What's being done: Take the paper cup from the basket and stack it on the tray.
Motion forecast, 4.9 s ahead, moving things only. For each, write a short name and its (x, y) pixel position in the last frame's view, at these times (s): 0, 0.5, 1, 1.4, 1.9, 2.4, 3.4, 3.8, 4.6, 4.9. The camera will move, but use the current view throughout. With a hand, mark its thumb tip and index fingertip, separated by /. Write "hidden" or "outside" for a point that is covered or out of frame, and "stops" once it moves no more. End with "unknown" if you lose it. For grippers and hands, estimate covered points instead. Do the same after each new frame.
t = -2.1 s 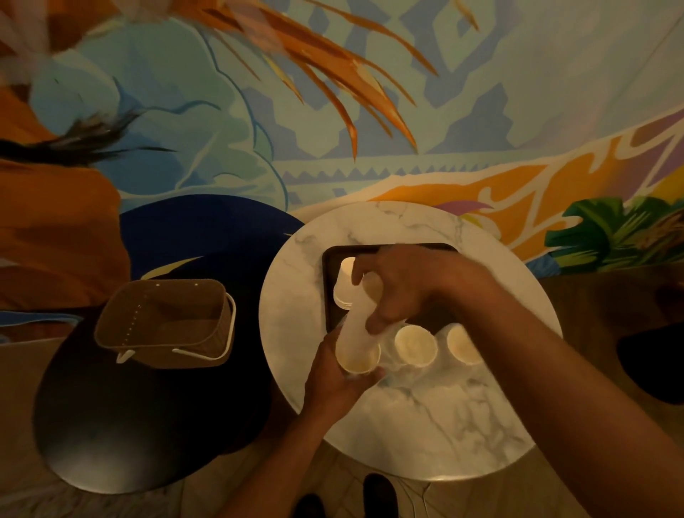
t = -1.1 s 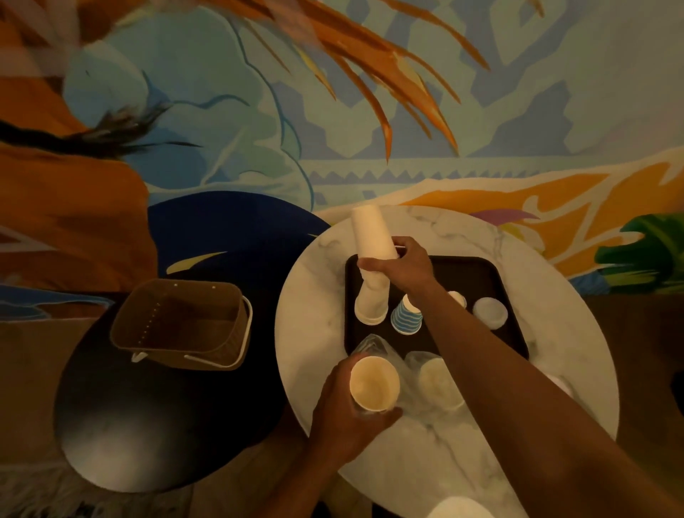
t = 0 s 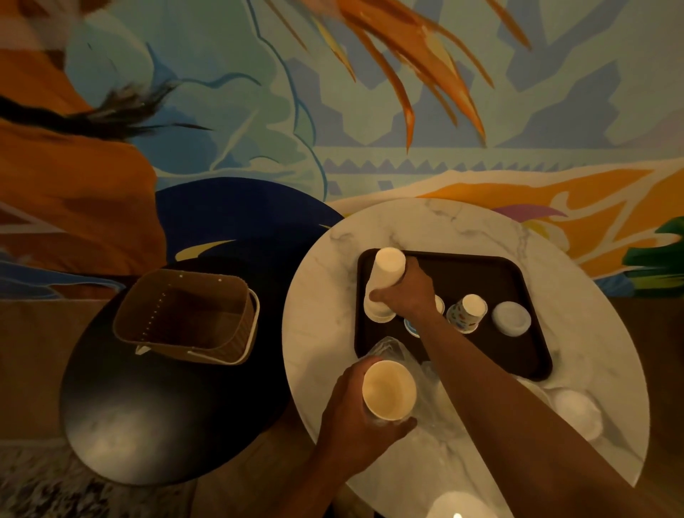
small stack of white paper cups: (386, 276) (384, 294) (389, 299) stops
small stack of white paper cups: hidden hidden hidden hidden hidden hidden hidden hidden (354, 297) (376, 247)
stack of white paper cups: (389, 392) (389, 393) (390, 391) (405, 393) (393, 388) (396, 388) (393, 388) (388, 384) (376, 388) (376, 387)
clear plastic wrap: (389, 351) (388, 352) (402, 364) (415, 376) (403, 369) hidden hidden hidden (358, 410) (358, 409)
left hand: (415, 414)/(380, 355) (421, 423)/(382, 356) (413, 401)/(385, 341) (422, 409)/(409, 346) (407, 418)/(407, 359) (408, 428)/(405, 355) (401, 423)/(398, 356) (399, 419)/(389, 349) (360, 306)/(366, 293) (413, 283)/(363, 237)
right hand: (369, 295)/(398, 266) (372, 305)/(395, 274) (401, 306)/(403, 272) (421, 406)/(411, 357) (355, 427)/(399, 360) (350, 406)/(390, 369) (349, 406)/(385, 368) (346, 404)/(383, 365) (349, 409)/(387, 367) (352, 408)/(389, 363)

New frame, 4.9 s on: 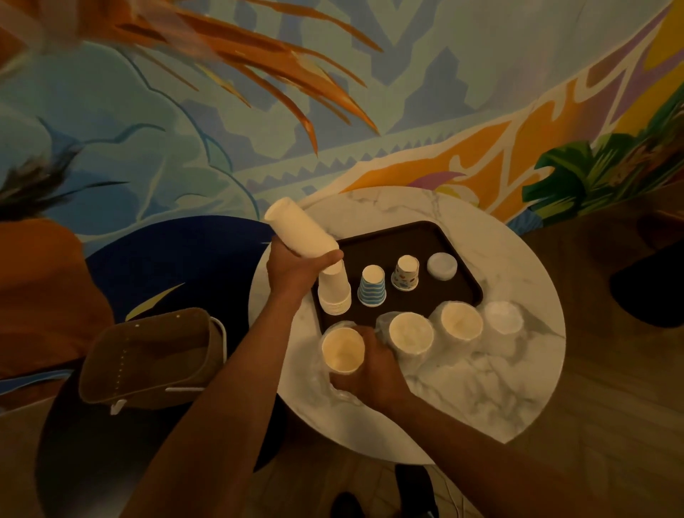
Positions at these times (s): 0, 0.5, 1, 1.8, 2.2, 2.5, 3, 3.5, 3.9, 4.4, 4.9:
small stack of white paper cups: (300, 231) (331, 264) (332, 273) (332, 273) (332, 273) (332, 273) (332, 273) (332, 273) (332, 273) (332, 273) hidden
small stack of white paper cups: hidden hidden hidden hidden hidden hidden (331, 307) (312, 239) (305, 201) (321, 226) (328, 261)
stack of white paper cups: (343, 351) (342, 353) (347, 354) (353, 353) (349, 358) (350, 358) (335, 357) (328, 355) stops
clear plastic wrap: (333, 375) (331, 377) hidden hidden hidden hidden (318, 371) (311, 349) (313, 348) (319, 339) (319, 347)
left hand: (342, 253)/(293, 232) (348, 280)/(315, 253) (363, 353)/(348, 315) (368, 375)/(346, 323) (352, 383)/(340, 326) (348, 380)/(337, 328) (325, 309)/(312, 275) (302, 268)/(307, 256) (328, 234)/(300, 215) (346, 256)/(310, 229) (346, 288)/(316, 256)
right hand: (329, 376)/(348, 328) (327, 376)/(345, 331) (325, 373)/(343, 336) (324, 381)/(347, 340) (320, 386)/(343, 341) (319, 382)/(341, 340) (316, 375)/(340, 338) (301, 370)/(324, 331) (293, 376)/(331, 321) (300, 380)/(330, 322) (303, 381)/(334, 324)

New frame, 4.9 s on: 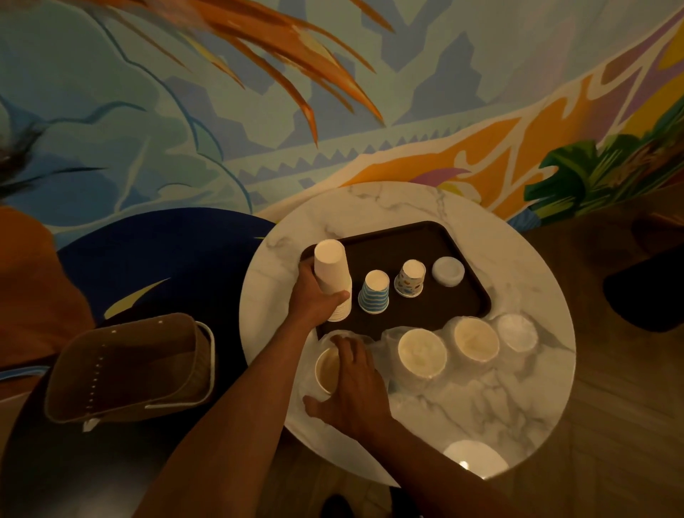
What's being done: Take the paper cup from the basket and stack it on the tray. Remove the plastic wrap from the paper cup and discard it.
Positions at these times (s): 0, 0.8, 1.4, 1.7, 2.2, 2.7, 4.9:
stack of white paper cups: (328, 370) (345, 373) (347, 373) (345, 370) (320, 312) (288, 243) (332, 265)
clear plastic wrap: (318, 363) hidden hidden hidden (321, 385) (319, 379) hidden
left hand: (349, 297)/(316, 259) (354, 393)/(350, 348) (359, 399)/(343, 347) (359, 397)/(340, 345) (308, 322)/(292, 287) (307, 257)/(296, 239) unknown
right hand: (300, 401)/(335, 337) (326, 389)/(346, 352) (318, 400)/(338, 361) (313, 401)/(338, 363) (329, 395)/(345, 365) (325, 386)/(339, 373) (300, 367)/(302, 347)

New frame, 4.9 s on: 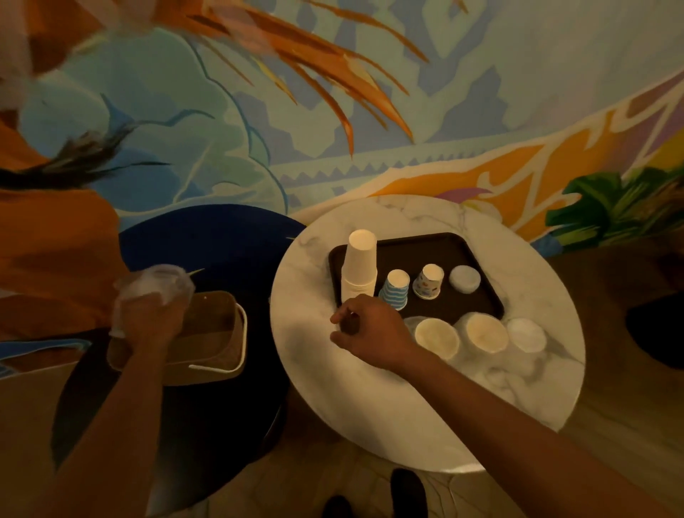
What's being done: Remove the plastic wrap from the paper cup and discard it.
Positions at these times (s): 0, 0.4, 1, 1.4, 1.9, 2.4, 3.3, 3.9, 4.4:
clear plastic wrap: hidden (162, 328) (192, 334) stops
clear plastic wrap: (430, 350) (411, 333) (434, 356) (456, 362) (475, 358) (459, 356) (450, 361) (436, 361) (460, 362)
right hand: (330, 335)/(333, 319) (402, 343)/(409, 332) (435, 345)/(430, 335) (436, 331)/(423, 327) (478, 307)/(471, 311) (469, 341)/(465, 326) (462, 365)/(447, 324) (459, 350)/(448, 338) (467, 327)/(449, 306)

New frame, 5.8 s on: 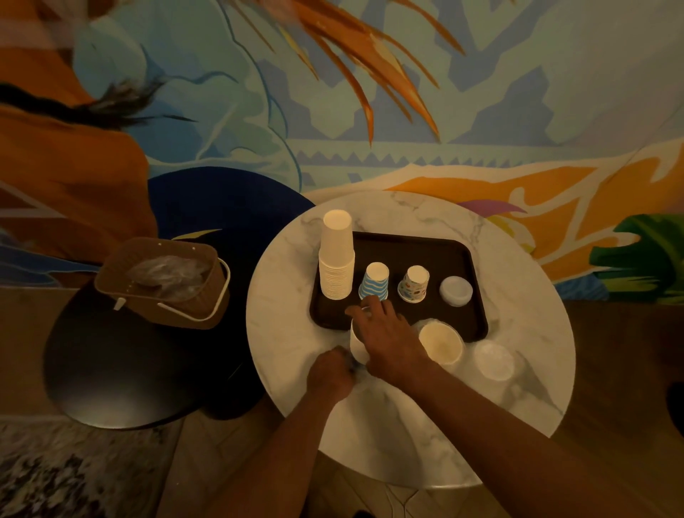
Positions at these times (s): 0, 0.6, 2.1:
clear plastic wrap: (355, 368) (350, 361) (293, 323)
stack of blue striped paper cups: (360, 342) (360, 332) (359, 314)
left hand: (353, 363)/(347, 357) (382, 376)/(348, 328) (262, 323)/(268, 324)
right hand: (363, 362)/(348, 306) (342, 358)/(369, 294) (334, 346)/(361, 307)

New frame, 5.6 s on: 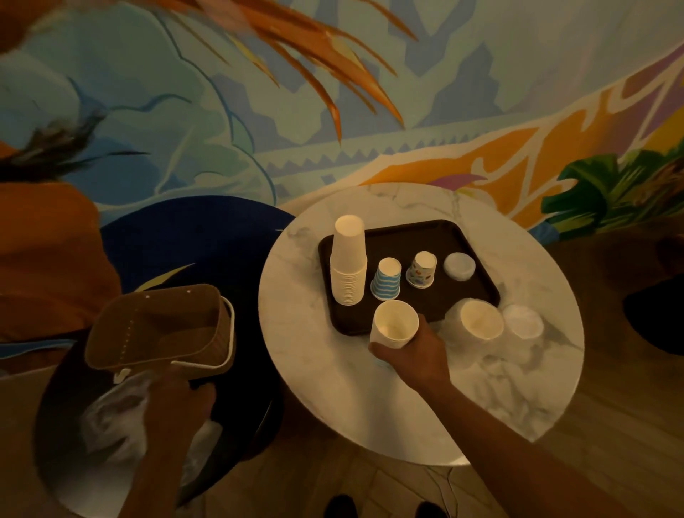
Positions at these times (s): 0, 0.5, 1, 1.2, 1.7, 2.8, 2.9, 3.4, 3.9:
stack of blue striped paper cups: (394, 326) (411, 323) (418, 316) (406, 339) (409, 327) (420, 324) (420, 324) (413, 325) (411, 326)
small stack of blue striped paper cups: hidden hidden hidden (422, 304) (420, 285) (440, 219) (435, 217) (397, 243) (392, 256)
right hand: (369, 346)/(401, 310) (383, 344)/(399, 313) (382, 344)/(401, 310) (385, 345)/(405, 315) (391, 346)/(416, 314) (416, 241)/(429, 224) (408, 237)/(435, 215) (382, 265)/(402, 236) (380, 278)/(399, 247)

